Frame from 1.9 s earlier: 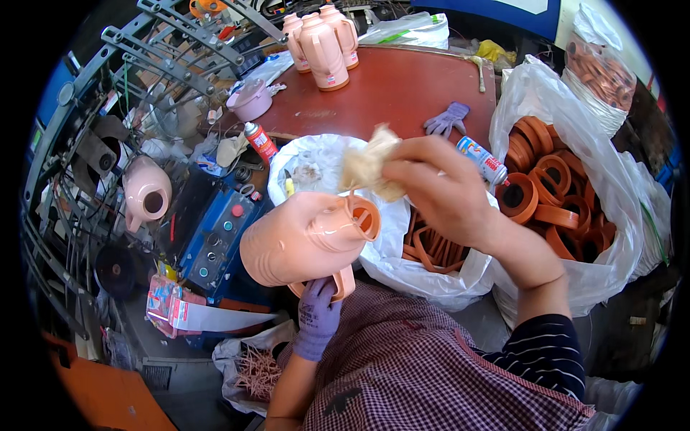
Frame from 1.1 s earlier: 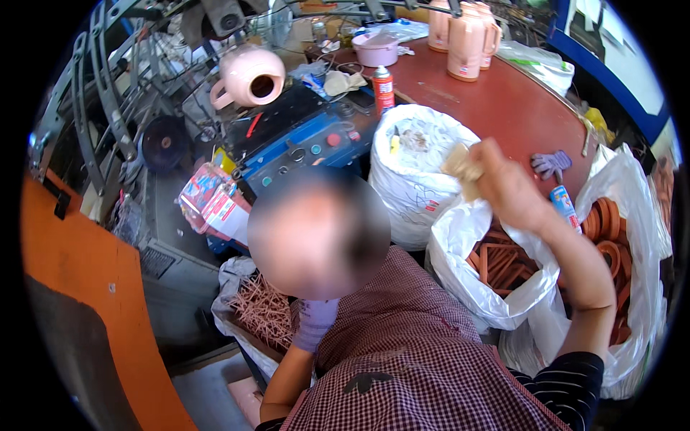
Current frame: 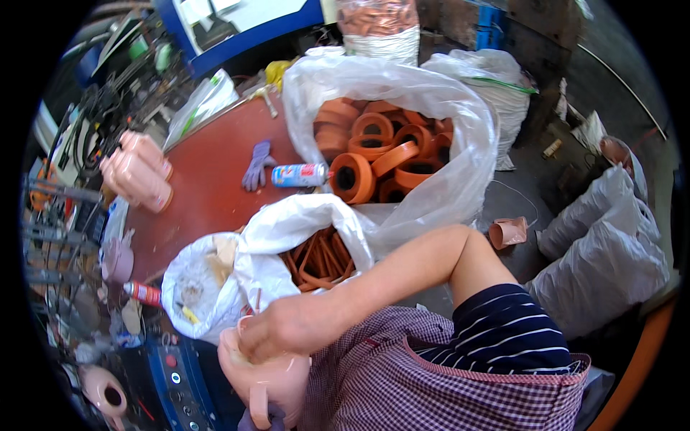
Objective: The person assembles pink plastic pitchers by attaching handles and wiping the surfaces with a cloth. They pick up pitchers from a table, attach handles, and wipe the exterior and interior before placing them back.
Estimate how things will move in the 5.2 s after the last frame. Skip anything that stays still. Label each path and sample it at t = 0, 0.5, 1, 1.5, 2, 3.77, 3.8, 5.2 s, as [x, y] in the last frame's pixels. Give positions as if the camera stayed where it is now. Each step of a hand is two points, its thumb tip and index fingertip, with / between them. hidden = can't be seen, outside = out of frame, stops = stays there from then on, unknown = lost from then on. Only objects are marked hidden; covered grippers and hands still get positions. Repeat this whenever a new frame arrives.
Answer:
pink plastic pitcher: [267, 375] [250, 363] [167, 253] [164, 187] [190, 156] [194, 141] stops
small cream wiping cloth: [239, 351] [264, 294] [223, 297] [164, 217] [182, 159] [282, 414] [281, 413] outside
left hand: [283, 418]/[271, 407] [244, 409]/[229, 392] [214, 313]/[194, 299] [183, 238]/[174, 228] [253, 367]/[242, 362] outside outside outside
right hand: [275, 356]/[259, 354] [295, 301]/[281, 295] [236, 298]/[222, 290] [175, 216]/[171, 214] [187, 152]/[185, 154] [276, 412]/[268, 417] [276, 412]/[268, 416] outside

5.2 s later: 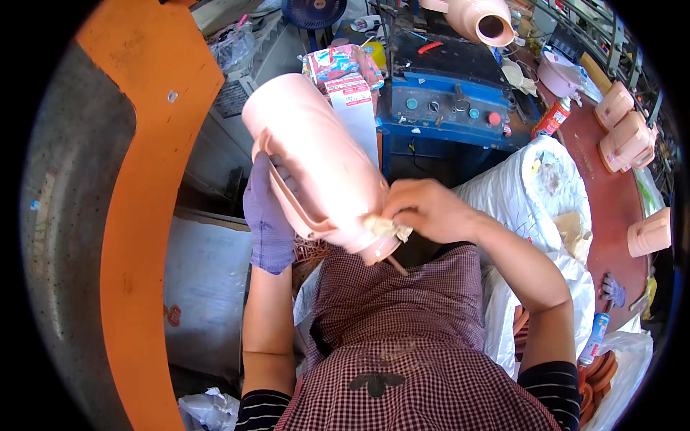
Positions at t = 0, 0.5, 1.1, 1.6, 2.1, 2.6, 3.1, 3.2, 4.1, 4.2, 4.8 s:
pink plastic pitcher: [321, 164] [325, 160] [341, 185] [345, 172] [331, 173] [309, 163] [339, 182] [338, 182] [324, 189] [320, 183] [323, 178]
small cream wiping cloth: [386, 227] [343, 228] [355, 204] [414, 146] [389, 192] [392, 205] [461, 145] [479, 164] [379, 243] [387, 255] [414, 208]
left hand: [264, 151]/[282, 145] [291, 144]/[305, 151] [295, 161]/[308, 158] [268, 162]/[290, 159] [247, 169]/[268, 170] [223, 175]/[249, 161] [270, 187]/[275, 183] [279, 187]/[276, 185] [253, 176]/[268, 180] [245, 184]/[257, 187] [244, 182]/[251, 188]
right hand: [397, 218]/[386, 217] [354, 221]/[338, 220] [374, 208]/[372, 202] [413, 144]/[421, 141] [395, 199]/[386, 187] [396, 211]/[388, 197] [469, 148]/[468, 133] [480, 172]/[484, 159] [386, 269]/[386, 252] [396, 272]/[392, 260] [405, 205]/[408, 204]

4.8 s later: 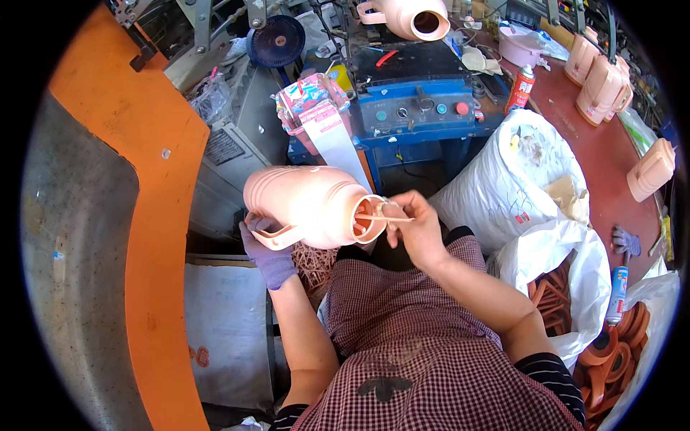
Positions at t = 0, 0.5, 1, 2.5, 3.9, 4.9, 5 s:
pink plastic pitcher: [310, 206] [294, 208] [214, 257] [331, 245] [386, 214] [356, 167] [337, 181]
small cream wiping cloth: [392, 212] [384, 213] [383, 220] hidden [438, 180] [490, 216] [494, 211]
left hand: [242, 224]/[249, 227] [228, 224]/[238, 219] [242, 224]/[250, 219] [328, 243]/[352, 250] [347, 180]/[351, 159] [292, 167]/[292, 151] [290, 177]/[285, 156]
right hand: [383, 212]/[387, 211] [403, 228]/[395, 213] [392, 220]/[383, 208] [476, 156]/[459, 136] [455, 194]/[438, 171] [483, 223]/[484, 214] [488, 217]/[489, 209]

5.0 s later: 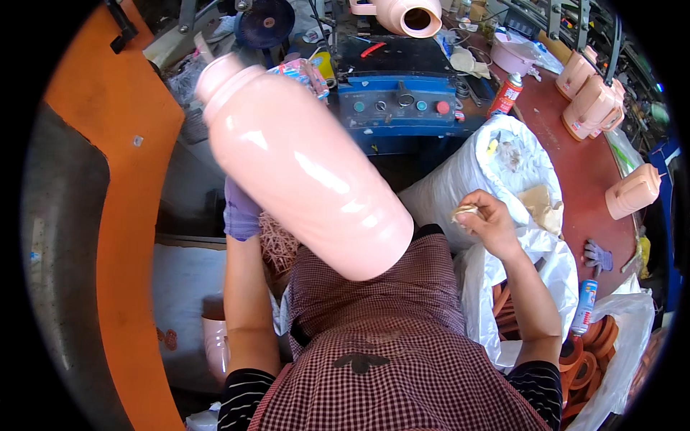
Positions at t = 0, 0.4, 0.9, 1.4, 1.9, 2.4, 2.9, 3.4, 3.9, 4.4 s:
pink plastic pitcher: [306, 172] [244, 245] [397, 169] [637, 214] [636, 180] [638, 217] [611, 225] stops
pink plastic pitcher: [216, 347] [216, 347] [216, 347] [216, 347] [216, 347] [216, 347] [216, 347] [216, 347] [210, 340] [220, 245]
small cream wiping cloth: [465, 213] [456, 225] [444, 286] [445, 236] [600, 189] [558, 197] [492, 208] [404, 223] [370, 247] [379, 245]
left hand: [263, 161]/[261, 139] [224, 180]/[230, 160] [283, 154]/[285, 130] [459, 214]/[456, 165] [409, 209]/[414, 197] [349, 233]/[354, 229] [354, 241]/[354, 230] [242, 353]/[227, 352] [213, 352]/[202, 351] [205, 277]/[212, 272]
right hand: [458, 218]/[460, 211] [454, 226]/[454, 219] [440, 286]/[443, 273] [437, 239]/[443, 216] [601, 187]/[604, 188] [615, 215]/[620, 218] [518, 186]/[516, 185] [401, 220]/[401, 214] [368, 247]/[368, 242] [381, 243]/[377, 238]

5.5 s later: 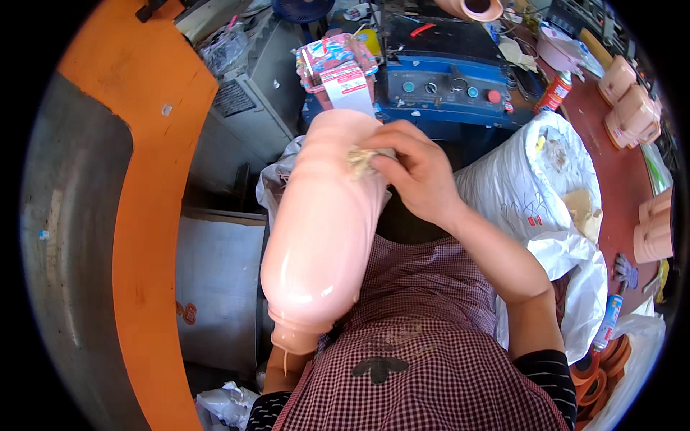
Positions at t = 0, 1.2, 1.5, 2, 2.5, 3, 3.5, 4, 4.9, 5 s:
pink plastic pitcher: [323, 226] [291, 202] [291, 187] [318, 198] [327, 201] [320, 198] [332, 205] [345, 209] [351, 221] [361, 212]
small cream wiping cloth: [364, 161] [458, 240] [456, 236] [400, 193] [382, 183] [423, 171] [393, 186] [395, 168] [395, 216] [400, 208]
left hand: [301, 228]/[328, 217] [324, 225]/[341, 219] [296, 228]/[303, 220] [310, 239]/[316, 230] [324, 249]/[329, 239] [314, 241]/[321, 231] [348, 262]/[348, 251] [344, 257]/[349, 250] [363, 258]/[360, 251] [361, 252]/[358, 246]
right hand: [382, 172]/[370, 160] [472, 236]/[465, 231] [470, 239]/[464, 229] [411, 198]/[413, 188] [380, 191]/[394, 191] [422, 175]/[419, 166] [379, 193]/[384, 179] [393, 160]/[393, 164] [410, 202]/[408, 196] [417, 209]/[416, 203]

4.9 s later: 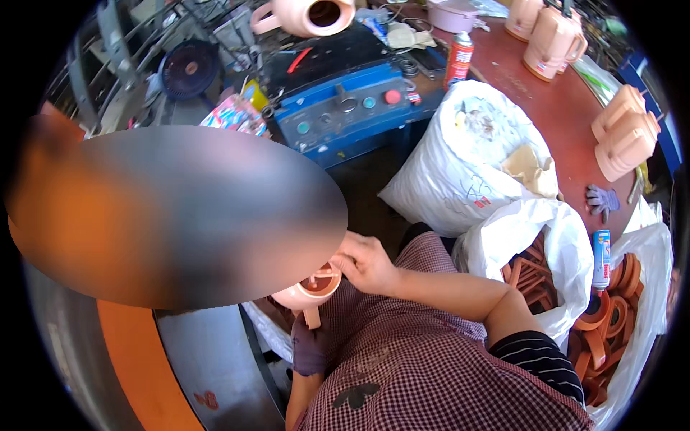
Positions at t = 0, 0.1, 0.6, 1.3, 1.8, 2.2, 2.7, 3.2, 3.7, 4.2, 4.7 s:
pink plastic pitcher: [300, 280] [306, 267] [271, 248] [288, 280] [308, 272] [298, 263] [292, 274] [303, 281] [312, 281] [311, 281] [318, 276]
small cream wiping cloth: [336, 261] [340, 250] [415, 52] [424, 108] stops
red and white sticker: hidden hidden hidden hidden [252, 152] [252, 152] [252, 152] [332, 239] [342, 246] [343, 242] [354, 254]
left hand: [323, 311]/[318, 304] [320, 305]/[316, 299] [285, 296]/[277, 283] [269, 303]/[254, 285] [327, 304]/[316, 282] [323, 302]/[315, 279] [310, 311]/[297, 287] [317, 312]/[301, 290] [328, 314]/[311, 293] [329, 315]/[313, 294] [326, 321]/[313, 299]
right hand: [332, 258]/[327, 253] [344, 258]/[341, 252] [419, 60]/[424, 49] [483, 156]/[474, 155] [264, 150]/[259, 147] [255, 149]/[252, 144] [254, 148]/[251, 143] [338, 233]/[339, 228] [345, 241]/[349, 236] [346, 239]/[352, 235] [345, 252]/[350, 244]

